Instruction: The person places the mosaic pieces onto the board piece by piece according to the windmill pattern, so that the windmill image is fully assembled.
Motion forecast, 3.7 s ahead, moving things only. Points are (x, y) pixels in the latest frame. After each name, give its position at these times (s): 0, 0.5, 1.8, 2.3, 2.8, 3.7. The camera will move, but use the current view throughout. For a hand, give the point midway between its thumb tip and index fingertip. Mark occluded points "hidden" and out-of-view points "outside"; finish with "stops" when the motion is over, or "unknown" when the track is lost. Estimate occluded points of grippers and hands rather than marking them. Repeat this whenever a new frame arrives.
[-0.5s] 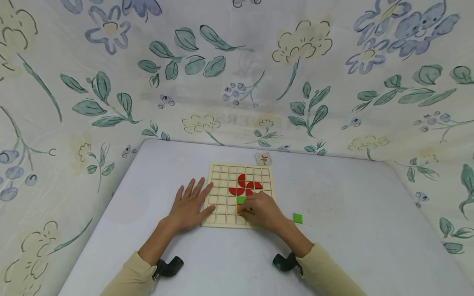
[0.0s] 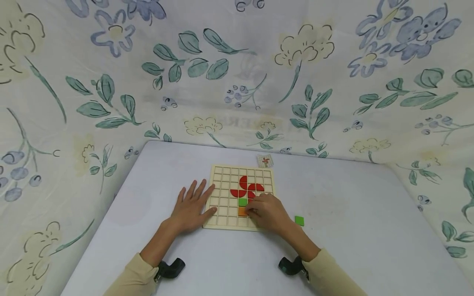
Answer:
green square tile: (299, 220) hidden (300, 223) (294, 221) (266, 220) hidden
right hand: (241, 212) (262, 216) (293, 226) (289, 223) (259, 223) unknown

